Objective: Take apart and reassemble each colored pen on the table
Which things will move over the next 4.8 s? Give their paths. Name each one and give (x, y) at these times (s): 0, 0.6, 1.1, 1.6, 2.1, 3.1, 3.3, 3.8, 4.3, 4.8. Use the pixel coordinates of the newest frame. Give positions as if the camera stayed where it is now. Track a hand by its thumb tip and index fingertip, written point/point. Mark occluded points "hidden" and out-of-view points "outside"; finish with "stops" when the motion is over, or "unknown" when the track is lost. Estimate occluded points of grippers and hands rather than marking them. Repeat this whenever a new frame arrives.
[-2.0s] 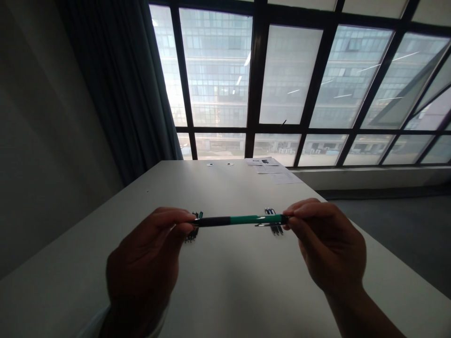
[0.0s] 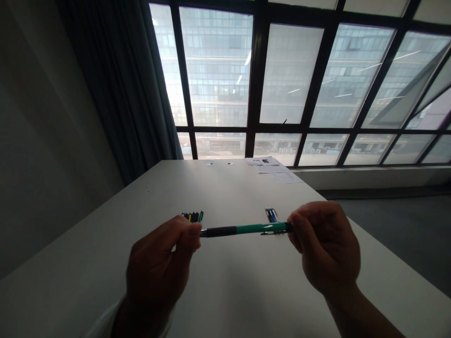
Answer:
green pen barrel with black grip: (247, 229) (246, 232) (247, 233) (248, 226) (250, 222) (226, 237) (226, 223) (239, 244) stops
silver pen tip cone: (203, 233) (204, 235) (203, 238) hidden hidden (202, 207) (232, 209) (249, 240) stops
left hand: (195, 225)/(197, 253) (198, 223)/(194, 260) (199, 223)/(194, 262) (201, 224)/(206, 241) (207, 226)/(211, 222) (209, 225)/(220, 222) (222, 230)/(226, 228) (241, 252)/(242, 245) stops
right hand: (295, 218)/(300, 217) (292, 216)/(297, 214) (291, 215)/(295, 215) (293, 216)/(296, 214) (297, 216)/(298, 214) (247, 267)/(242, 259) (239, 275)/(239, 261) (254, 245)/(254, 254) (251, 247)/(249, 244) (251, 247)/(248, 244)

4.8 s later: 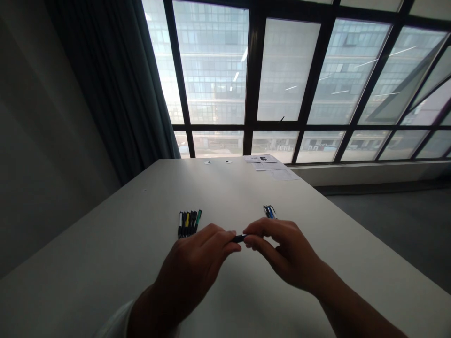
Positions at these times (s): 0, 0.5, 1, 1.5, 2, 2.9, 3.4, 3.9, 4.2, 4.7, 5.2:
green pen barrel with black grip: (237, 239) (239, 240) (237, 244) (233, 242) (230, 243) (223, 242) (226, 247) (207, 274) stops
silver pen tip cone: (245, 237) (246, 237) (245, 242) (245, 239) (246, 236) (272, 245) stops
small pen spring: hidden hidden hidden hidden hidden hidden hidden hidden (258, 261) (280, 244) (279, 248)
thin ink refill: hidden hidden hidden hidden (240, 239) (233, 233) (236, 238) hidden hidden hidden hidden
left hand: (238, 248)/(240, 240) (235, 250)/(245, 237) (239, 253)/(242, 243) (237, 249)/(237, 244) (234, 246)/(231, 253) (231, 239)/(230, 243) (234, 241)/(230, 248) (256, 264)/(251, 269) (256, 263)/(247, 268) stops
right hand: (248, 244)/(244, 241) (249, 243)/(244, 241) (246, 247)/(245, 248) (249, 246)/(238, 243) (255, 240)/(244, 247) (273, 246)/(270, 247) (274, 248)/(268, 243) (262, 262)/(259, 260) (259, 259)/(260, 263) (285, 250)/(284, 249) (286, 254)/(282, 249)

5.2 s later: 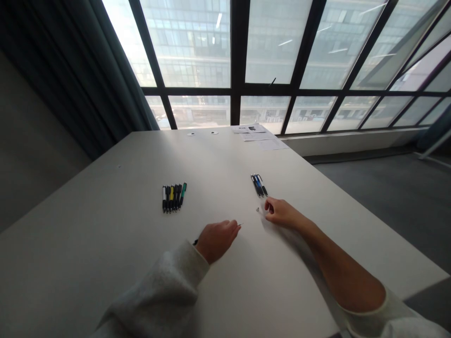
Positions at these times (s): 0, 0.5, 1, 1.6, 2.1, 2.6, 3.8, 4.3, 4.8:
green pen barrel with black grip: (195, 242) (196, 242) (195, 242) (215, 248) (233, 253) (243, 250) (234, 229) (237, 231) (238, 230)
thin ink refill: hidden (239, 226) (240, 226) (242, 218) (272, 199) (275, 217) stops
left hand: (240, 228)/(232, 233) (240, 227)/(232, 233) (240, 228)/(233, 234) (246, 219)/(244, 234) (243, 224)/(248, 231) (249, 227)/(248, 226) (238, 214)/(238, 210) (238, 235)/(238, 226) (241, 254)/(243, 244)
right hand: (270, 216)/(267, 212) (269, 213)/(272, 215) (266, 212)/(270, 216) (246, 219)/(244, 221) (273, 189)/(273, 195) (269, 207)/(271, 211) (272, 218)/(272, 219) (269, 212)/(271, 218) (271, 213)/(273, 219)

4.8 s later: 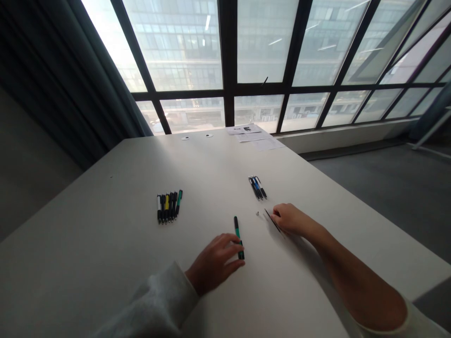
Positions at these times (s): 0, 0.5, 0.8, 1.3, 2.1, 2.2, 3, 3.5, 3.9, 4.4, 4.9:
green pen barrel with black grip: (238, 237) (242, 237) (242, 237) (242, 237) (243, 237) (241, 236) (248, 241) (248, 241) (248, 239) (247, 239) (240, 234)
thin ink refill: (273, 221) (273, 221) (273, 221) (273, 221) (272, 219) (271, 218) (273, 204) (273, 205) (261, 217) (260, 216) (237, 207)
left hand: (243, 264)/(244, 252) (243, 260)/(241, 256) (237, 256)/(227, 267) (237, 259)/(226, 270) (247, 233)/(236, 239) (245, 233)/(236, 238) (249, 243)/(249, 242) (249, 243)/(248, 242) (249, 241)/(249, 243) (249, 241)/(248, 243) (240, 236)/(242, 234)
right hand: (272, 216)/(274, 223) (271, 215)/(274, 222) (273, 215)/(275, 221) (271, 215)/(275, 221) (276, 226)/(279, 229) (278, 226)/(280, 229) (270, 208)/(269, 207) (268, 212)/(268, 211) (262, 224)/(259, 215) (263, 218)/(263, 218) (266, 219)/(269, 221)

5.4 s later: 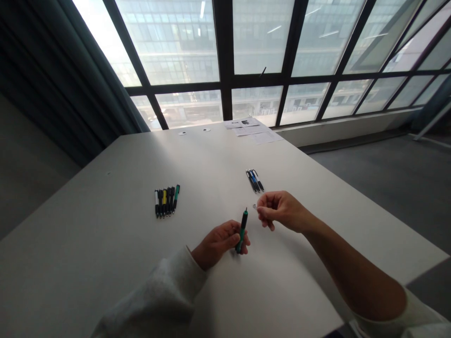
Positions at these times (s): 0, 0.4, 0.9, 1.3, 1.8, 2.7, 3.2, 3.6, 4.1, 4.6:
thin ink refill: (247, 208) (255, 215) (257, 217) (258, 216) hidden hidden hidden hidden hidden hidden
right hand: (256, 212)/(260, 213) (264, 208)/(263, 205) (265, 211)/(263, 206) (263, 211)/(265, 206) (262, 217)/(264, 211) (255, 212)/(250, 208) (263, 206)/(260, 197) (260, 212)/(257, 203) (259, 212)/(257, 206) (257, 214)/(256, 210)

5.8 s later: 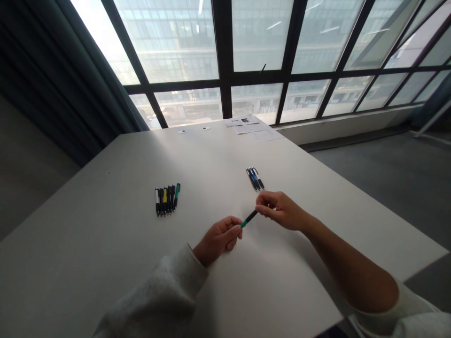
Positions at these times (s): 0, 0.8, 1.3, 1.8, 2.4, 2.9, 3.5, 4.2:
green pen barrel with black grip: (242, 225) (241, 225) (222, 209) (221, 209) (220, 207) (234, 193) (246, 180) (247, 179)
left hand: (243, 226)/(242, 228) (241, 225)/(239, 227) (220, 204)/(210, 185) (220, 206)/(213, 186) (219, 196)/(209, 185) (227, 199)/(212, 186) (229, 203)/(221, 196) (229, 203)/(222, 198)
right hand: (254, 206)/(261, 213) (251, 208)/(268, 218) (233, 232)/(242, 239) (229, 235)/(237, 242) (232, 226)/(236, 228) (242, 208)/(246, 213) (249, 190)/(253, 195) (250, 190)/(255, 196)

